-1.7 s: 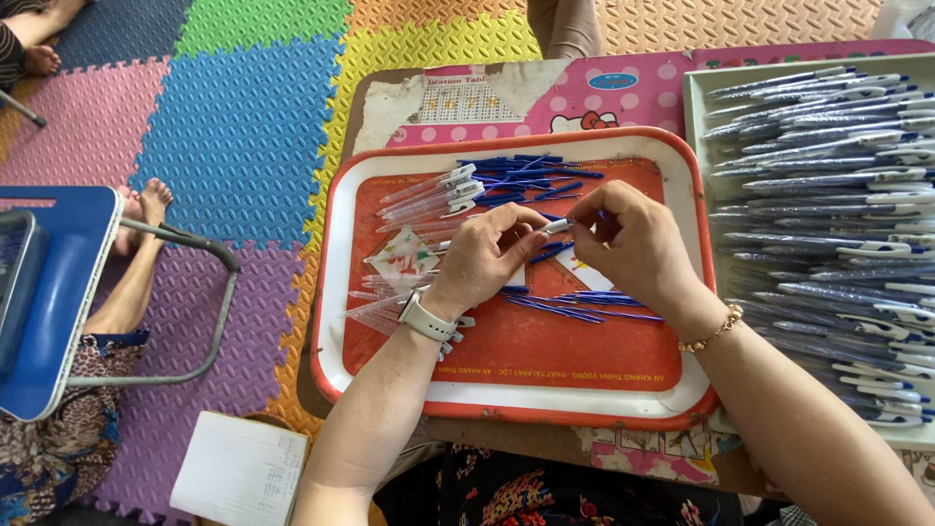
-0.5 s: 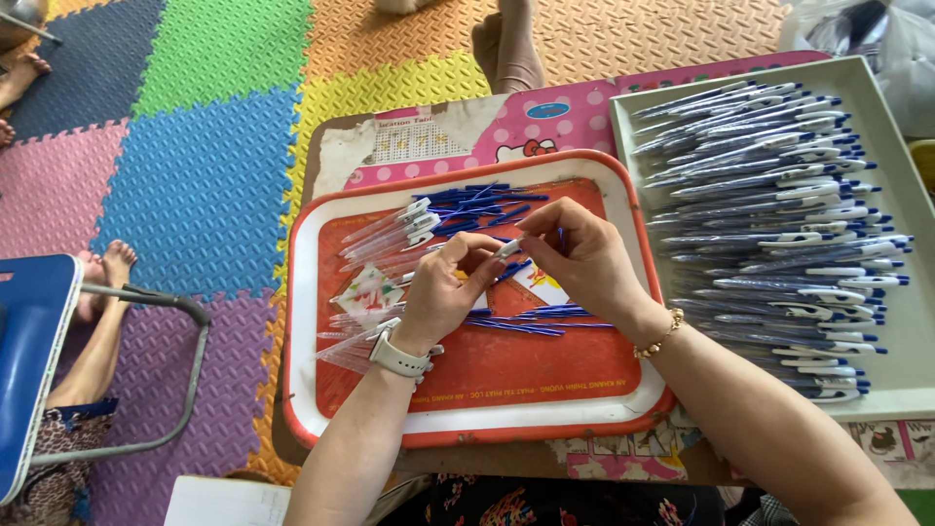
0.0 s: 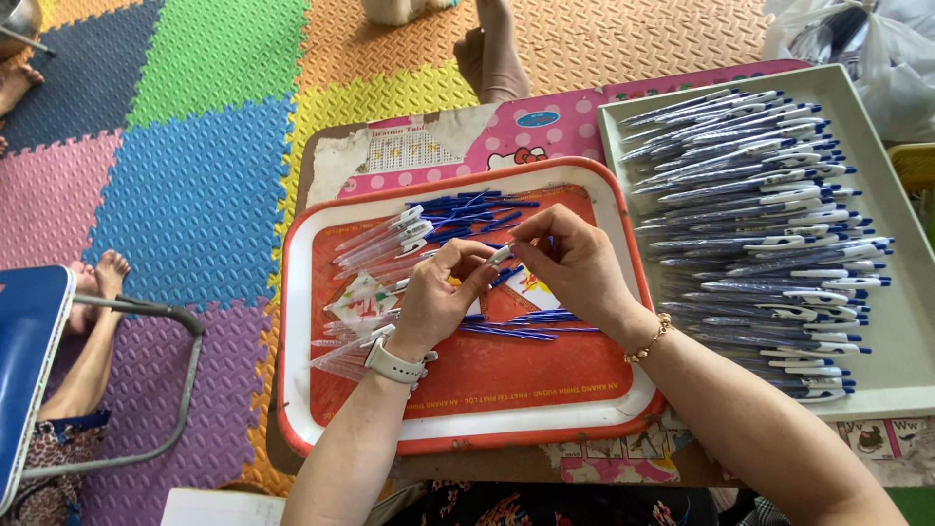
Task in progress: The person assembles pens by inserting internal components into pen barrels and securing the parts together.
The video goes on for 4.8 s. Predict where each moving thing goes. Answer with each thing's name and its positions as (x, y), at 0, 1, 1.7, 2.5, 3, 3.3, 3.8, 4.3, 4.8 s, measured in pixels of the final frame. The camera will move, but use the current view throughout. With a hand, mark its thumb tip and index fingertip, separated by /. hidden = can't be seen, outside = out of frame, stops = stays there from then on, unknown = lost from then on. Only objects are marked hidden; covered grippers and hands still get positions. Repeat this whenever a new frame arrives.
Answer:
clear pen barrel with white clip: (497, 256) (491, 254) (489, 249) (491, 266) (489, 262) (495, 265) (499, 259) (433, 232) (454, 243)
thin blue ink refill: hidden hidden (547, 273) (535, 253) (538, 248) (532, 252) hidden hidden hidden
left hand: (500, 269)/(499, 255) (497, 262)/(493, 250) (492, 263)/(500, 238) (505, 272)/(517, 254) (498, 268)/(509, 251) (506, 268)/(514, 252) (511, 274)/(517, 258) (436, 239)/(440, 213) (463, 246)/(471, 227)
right hand: (516, 247)/(516, 233) (507, 251)/(496, 239) (599, 209)/(524, 215) (566, 208)/(528, 229) (594, 201)/(541, 230) (577, 210)/(532, 236) (505, 258)/(499, 204) (582, 183)/(576, 172) (532, 297)/(539, 286)

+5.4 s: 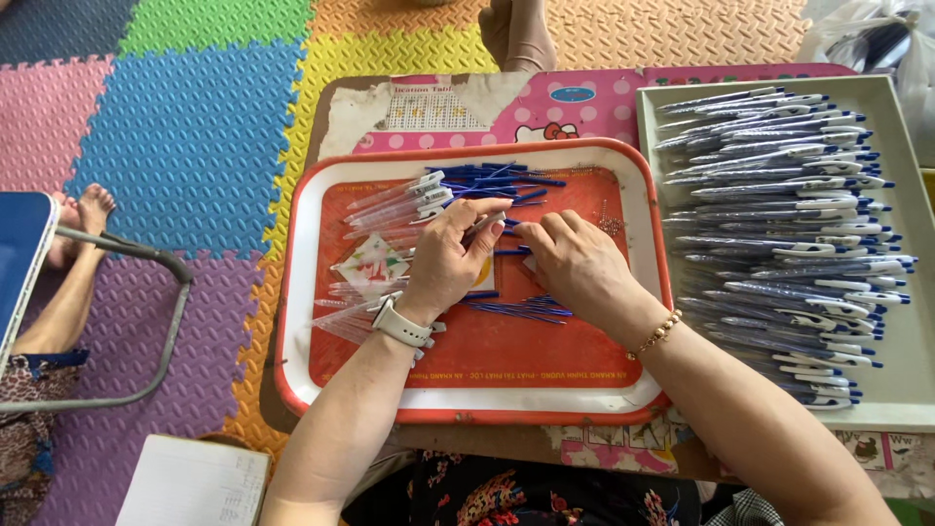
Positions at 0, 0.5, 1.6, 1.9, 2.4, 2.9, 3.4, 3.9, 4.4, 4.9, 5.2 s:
clear pen barrel with white clip: (486, 221) (523, 223) (518, 237) (518, 240) (538, 226) stops
short blue pen plunger: hidden (558, 210) (541, 230) hidden hidden hidden hidden hidden hidden hidden hidden
left hand: (502, 220)/(513, 201) (526, 238)/(542, 215) (522, 244)/(523, 235) (524, 248)/(526, 237) (521, 239)/(528, 232) (514, 243)/(532, 240) (517, 242)/(534, 230) (527, 252)/(539, 226) (524, 253)/(537, 229) stops
right hand: (539, 260)/(530, 240) (546, 220)/(557, 204) (538, 232)/(535, 219) (531, 236)/(532, 232) (565, 208)/(565, 202) (571, 209)/(562, 202) (565, 209)/(561, 206) (568, 204)/(570, 211) stops

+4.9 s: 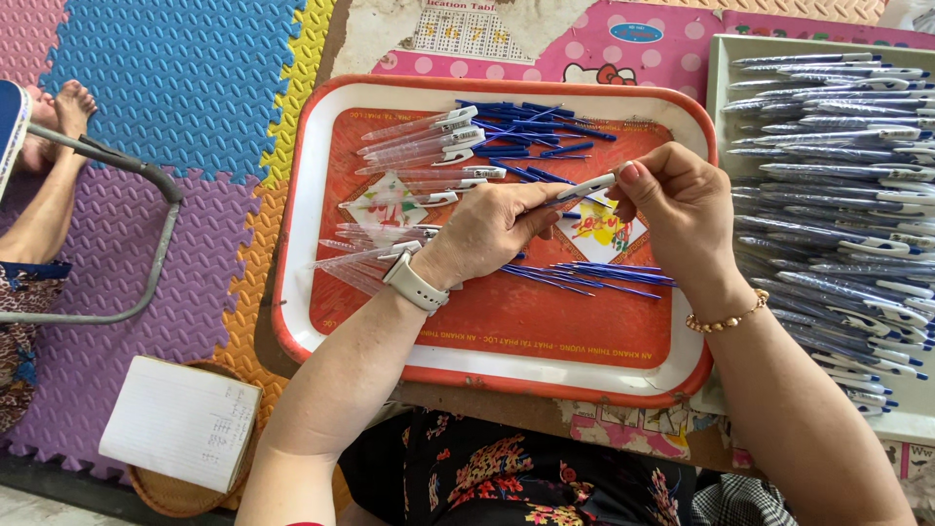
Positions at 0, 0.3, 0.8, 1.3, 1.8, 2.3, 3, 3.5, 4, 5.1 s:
clear pen barrel with white clip: (579, 191) (578, 189) (567, 200) (748, 161) hidden hidden hidden hidden hidden hidden
clear pen barrel with white clip: hidden hidden hidden hidden hidden hidden hidden (528, 185) (557, 199) (574, 201)
left hand: (563, 214)/(581, 189) (564, 215)/(580, 192) (562, 215)/(570, 204) (560, 215)/(563, 199) (536, 184)/(543, 181) (491, 191)/(491, 169) (492, 186)/(482, 182) (545, 187)/(549, 171) (555, 209)/(578, 181) (566, 207)/(587, 189)
right hand: (620, 165)/(620, 178) (619, 167)/(615, 175) (580, 200)/(573, 190) (881, 170)/(828, 166) (791, 181)/(761, 167) (569, 219)/(571, 204) (592, 188)/(592, 185) (647, 185)/(651, 179) (635, 192)/(641, 187) (603, 191)/(621, 169)

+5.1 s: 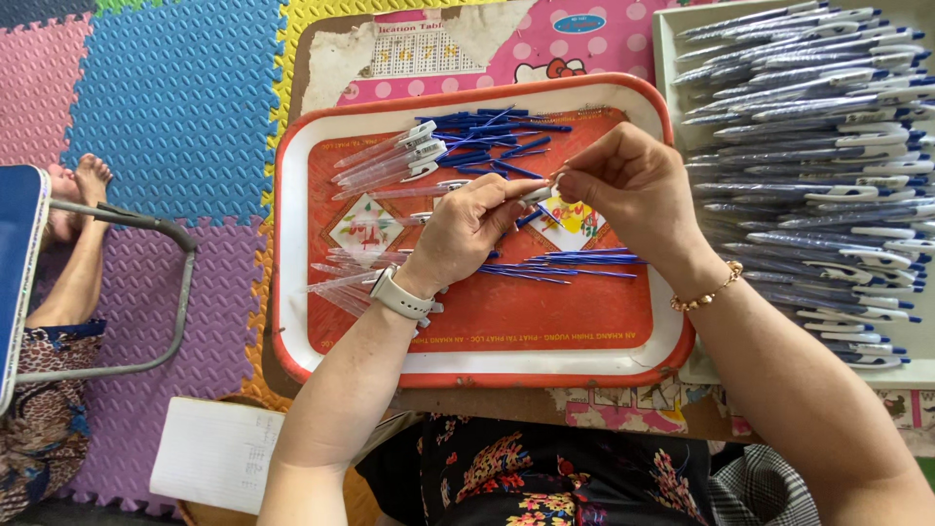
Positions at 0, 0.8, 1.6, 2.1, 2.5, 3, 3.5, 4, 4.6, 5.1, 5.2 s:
clear pen barrel with white clip: (532, 196) (509, 171) (503, 170) (519, 183) (519, 182) (525, 187) (508, 166) (499, 163) (505, 168) (524, 184) (521, 184)
thin blue ink refill: hidden hidden hidden (626, 145) (609, 151) (586, 156) hidden hidden hidden hidden hidden
short blue pen plunger: (527, 219) (527, 219) (527, 219) (527, 219) (527, 219) (527, 219) (527, 219) (523, 188) (535, 158) (546, 166) (542, 168)
left hand: (525, 203)/(542, 182) (504, 181)/(520, 153) (501, 178)/(514, 151) (517, 192)/(530, 162) (514, 191)/(530, 161) (518, 193)/(535, 164) (499, 181)/(513, 148) (494, 172)/(505, 144) (500, 175)/(514, 146) (518, 189)/(534, 165) (519, 188)/(535, 163)
right hand: (557, 182)/(571, 159) (543, 193)/(535, 167) (574, 213)/(567, 186) (573, 163)/(573, 150) (562, 170)/(561, 160) (561, 169)/(576, 107) (541, 204)/(531, 186) (546, 197)/(543, 186) (574, 165)/(571, 151) (577, 156)/(589, 123) (573, 163)/(586, 144)

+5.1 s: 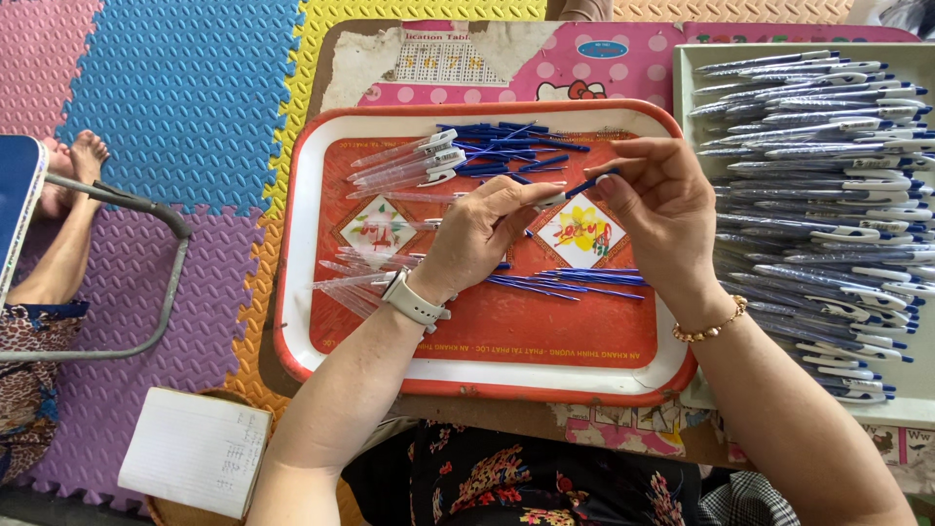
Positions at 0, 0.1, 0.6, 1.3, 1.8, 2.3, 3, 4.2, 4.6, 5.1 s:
clear pen barrel with white clip: (545, 200) (543, 200) (550, 201) (566, 188) (579, 179) (576, 184) (582, 188) (587, 193) (560, 203) (748, 176)
left hand: (539, 205)/(557, 183) (540, 204)/(558, 181) (548, 210)/(567, 186) (550, 207)/(559, 167) (536, 202)/(549, 184) (536, 204)/(549, 191) (536, 204)/(551, 193) (555, 220)/(566, 198) (543, 215)/(552, 197) (542, 217)/(549, 202)
right hand: (601, 177)/(615, 147) (595, 184)/(609, 166) (602, 180)/(611, 172) (599, 177)/(606, 166) (640, 159)/(640, 158) (632, 165)/(634, 165) (637, 175)/(640, 180) (584, 198)/(614, 141) (579, 203)/(569, 194) (821, 171)/(779, 163)

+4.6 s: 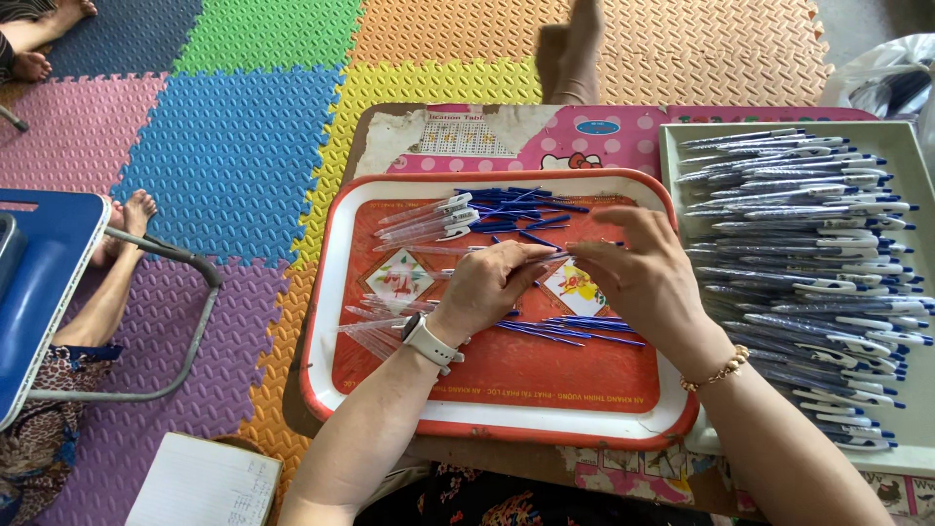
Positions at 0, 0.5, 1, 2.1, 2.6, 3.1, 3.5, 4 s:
clear pen barrel with white clip: (562, 256) (732, 234) hidden hidden hidden hidden hidden hidden
clear pen barrel with white clip: hidden hidden hidden hidden (466, 234) (531, 219) (547, 249) (540, 237)
bunch of clear pen barrels: (383, 324) (383, 324) (383, 324) (400, 310) (443, 267) stops
left hand: (548, 266)/(556, 251) (546, 268)/(553, 255) (517, 241)/(527, 239) (408, 223)/(412, 212) (449, 271)/(450, 258) (520, 226)/(523, 217) (538, 263)/(554, 239) (529, 248)/(544, 227)
right hand: (579, 256)/(570, 248) (796, 230)/(757, 223) (722, 248)/(683, 236) (408, 356)/(386, 322) (589, 225)/(579, 208) (625, 229)/(618, 225) (608, 244)/(618, 240) (599, 230)/(599, 214)

